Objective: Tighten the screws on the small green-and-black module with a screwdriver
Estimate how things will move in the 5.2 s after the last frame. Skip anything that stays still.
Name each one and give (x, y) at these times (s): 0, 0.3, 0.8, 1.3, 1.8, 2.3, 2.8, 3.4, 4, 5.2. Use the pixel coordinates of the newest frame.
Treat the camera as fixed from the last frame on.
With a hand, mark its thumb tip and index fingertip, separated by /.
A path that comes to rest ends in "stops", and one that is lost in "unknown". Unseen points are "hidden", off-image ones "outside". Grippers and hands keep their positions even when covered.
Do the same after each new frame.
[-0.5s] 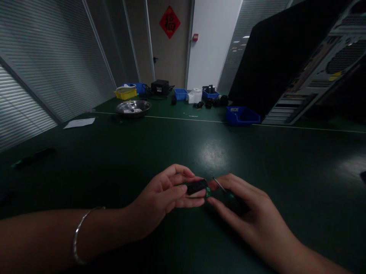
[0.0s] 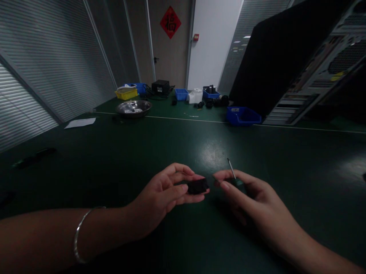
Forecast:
small black plastic housing: (198, 186) (200, 193) (199, 189) (199, 185) (200, 190) (204, 192) (203, 198) (202, 198) (202, 194) (201, 198)
small green circuit board: (219, 181) (222, 180) (224, 180) (223, 185) (212, 197) (211, 200) (210, 201) (208, 203) (206, 205) (199, 202)
green-and-black screwdriver: (237, 181) (236, 179) (238, 179) (240, 182) (238, 203) (239, 207) (238, 209) (238, 212) (233, 215) (233, 203)
left hand: (191, 186)/(194, 176) (196, 199)/(200, 174) (196, 203)/(204, 178) (202, 200)/(204, 182) (207, 214)/(195, 197) (203, 199)/(205, 197) (206, 206)/(206, 191) (204, 208)/(210, 198) (208, 210)/(214, 200) (206, 210)/(216, 210)
right hand: (218, 184)/(213, 180) (224, 177)/(216, 183) (227, 178)/(219, 187) (225, 185)/(215, 185) (217, 207)/(213, 197) (218, 211)/(212, 197) (218, 211)/(210, 196) (219, 213)/(208, 199) (214, 214)/(205, 203) (217, 205)/(208, 194)

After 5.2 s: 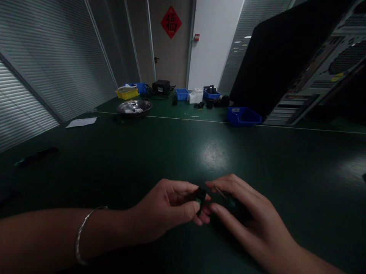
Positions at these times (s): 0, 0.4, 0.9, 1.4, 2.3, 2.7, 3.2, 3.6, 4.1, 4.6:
small black plastic housing: (200, 198) (199, 192) (191, 187) (192, 191) (199, 185) (197, 193) (193, 189) (194, 192) (192, 191) (194, 217)
small green circuit board: (198, 202) (198, 197) (192, 186) (193, 190) (197, 186) (199, 196) (194, 187) (194, 191) (200, 206) (206, 222)
green-and-black screwdriver: (232, 203) (226, 201) (222, 200) (220, 204) (223, 204) (223, 206) (222, 204) (223, 203) (224, 197) (225, 196)
left hand: (205, 210)/(215, 210) (201, 205)/(208, 196) (197, 194)/(204, 185) (200, 200)/(206, 189) (194, 183)/(202, 177) (201, 202)/(207, 185) (197, 196)/(200, 187) (198, 201)/(202, 189) (193, 186)/(200, 188) (201, 218)/(210, 210)
right hand: (216, 205)/(207, 194) (221, 205)/(209, 198) (219, 205)/(202, 192) (220, 207)/(201, 196) (218, 208)/(200, 197) (217, 210)/(199, 196) (220, 206)/(198, 192) (220, 207)/(199, 194) (223, 203)/(205, 185) (220, 201)/(205, 183)

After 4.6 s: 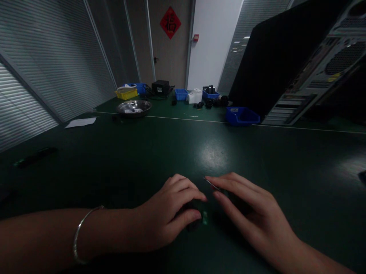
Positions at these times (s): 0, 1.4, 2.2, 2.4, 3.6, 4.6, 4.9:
small black plastic housing: (193, 214) (194, 193) (200, 212) (200, 213) (200, 218) (200, 203) (199, 204)
small green circuit board: (205, 218) (216, 202) (209, 215) (208, 216) hidden (200, 206) (198, 207)
green-and-black screwdriver: (224, 193) (234, 199) (229, 216) (226, 217) (228, 220) (224, 201) (226, 200)
left hand: (200, 215)/(209, 206) (199, 213)/(198, 185) (208, 244)/(206, 202) (209, 244)/(206, 204) (213, 256)/(208, 212) (203, 213)/(214, 203) (201, 215)/(211, 204)
right hand: (219, 198)/(204, 180) (218, 210)/(219, 204) (212, 223)/(215, 218) (212, 221)/(213, 217) (212, 226)/(209, 218) (209, 205)/(207, 204) (211, 204)/(209, 202)

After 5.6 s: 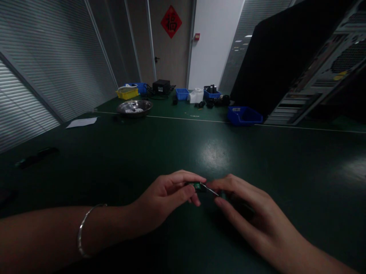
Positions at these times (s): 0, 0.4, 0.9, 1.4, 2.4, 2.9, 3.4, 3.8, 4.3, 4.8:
small black plastic housing: (197, 187) (192, 188) (192, 189) (195, 183) (196, 206) (191, 214) (186, 228) (180, 218) (183, 229) (188, 228)
small green circuit board: (197, 186) (193, 187) (193, 189) (194, 182) (194, 200) (191, 210) (184, 222) (179, 212) (183, 221) (187, 232)
green-and-black screwdriver: (223, 199) (222, 199) (221, 201) (221, 203) (216, 211) (215, 224) (224, 252) (212, 248) (215, 254) (216, 256)
left hand: (196, 190)/(207, 184) (198, 196)/(205, 187) (199, 198)/(207, 191) (197, 190)/(203, 175) (201, 221)/(201, 194) (199, 240)/(200, 203) (194, 251)/(187, 211) (188, 241)/(191, 208) (189, 247)/(195, 216) (191, 236)/(198, 211)
right hand: (219, 201)/(205, 190) (220, 205)/(202, 194) (219, 206)/(203, 200) (218, 207)/(199, 194) (208, 220)/(195, 202) (206, 230)/(194, 208) (215, 262)/(198, 223) (211, 257)/(189, 230) (213, 261)/(192, 236) (210, 256)/(190, 227)

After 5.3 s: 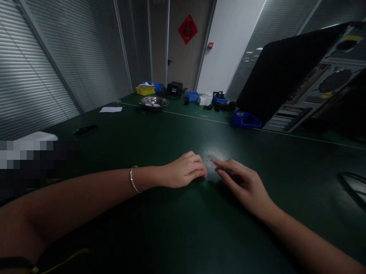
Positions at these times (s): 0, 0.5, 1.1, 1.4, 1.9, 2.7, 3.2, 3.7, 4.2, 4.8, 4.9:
small black plastic housing: (202, 169) (197, 175) (205, 165) (209, 171) (207, 170) (208, 166) (206, 161) (207, 163) (207, 165) (207, 159) (208, 159)
small green circuit board: (207, 173) (209, 179) (216, 171) (214, 172) (212, 172) (209, 166) (206, 160) (206, 160) (207, 162) (207, 158) (209, 159)
left hand: (206, 174)/(208, 182) (202, 194)/(207, 172) (210, 180)/(212, 161) (215, 187)/(216, 165) (215, 186)/(216, 166) (210, 174)/(216, 163) (204, 163)/(211, 154) (207, 163)/(213, 160) (209, 168)/(215, 161) (206, 159)/(212, 154) (208, 163)/(211, 153)
right hand: (221, 173)/(212, 162) (216, 182)/(210, 174) (218, 176)/(215, 169) (217, 177)/(215, 170) (215, 177)/(212, 170) (217, 180)/(213, 166) (222, 174)/(217, 164) (220, 176)/(211, 166) (220, 177)/(211, 167) (220, 176)/(209, 162) (220, 176)/(208, 163)

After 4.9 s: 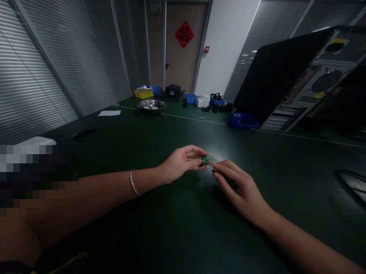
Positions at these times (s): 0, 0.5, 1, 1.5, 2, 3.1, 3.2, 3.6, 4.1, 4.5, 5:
small black plastic housing: (205, 160) (201, 161) (203, 164) (203, 163) (204, 165) (196, 176) (196, 181) (201, 173) (207, 176) (207, 175) (207, 173)
small green circuit board: (206, 159) (202, 159) (203, 163) (203, 162) (204, 163) (211, 189) (212, 187) (214, 177) (213, 176) stops
green-and-black screwdriver: (221, 174) (222, 171) (222, 173) (222, 174) (222, 173) (224, 178) (223, 182) (228, 181) (230, 182) (228, 184) (226, 183)
left hand: (205, 164)/(208, 154) (205, 165)/(206, 155) (207, 169)/(210, 162) (207, 169)/(209, 161) (208, 170)/(210, 162) (207, 190)/(202, 176) (206, 200)/(200, 178) (208, 190)/(206, 172) (210, 192)/(213, 170) (213, 194)/(213, 171) (212, 181)/(213, 171)
right hand: (216, 176)/(205, 164) (218, 175)/(209, 165) (218, 176)/(208, 168) (217, 176)/(208, 169) (217, 176)/(208, 169) (218, 184)/(212, 179) (217, 190)/(211, 185) (218, 185)/(213, 178) (217, 182)/(213, 173) (216, 183)/(212, 176) (214, 185)/(212, 179)

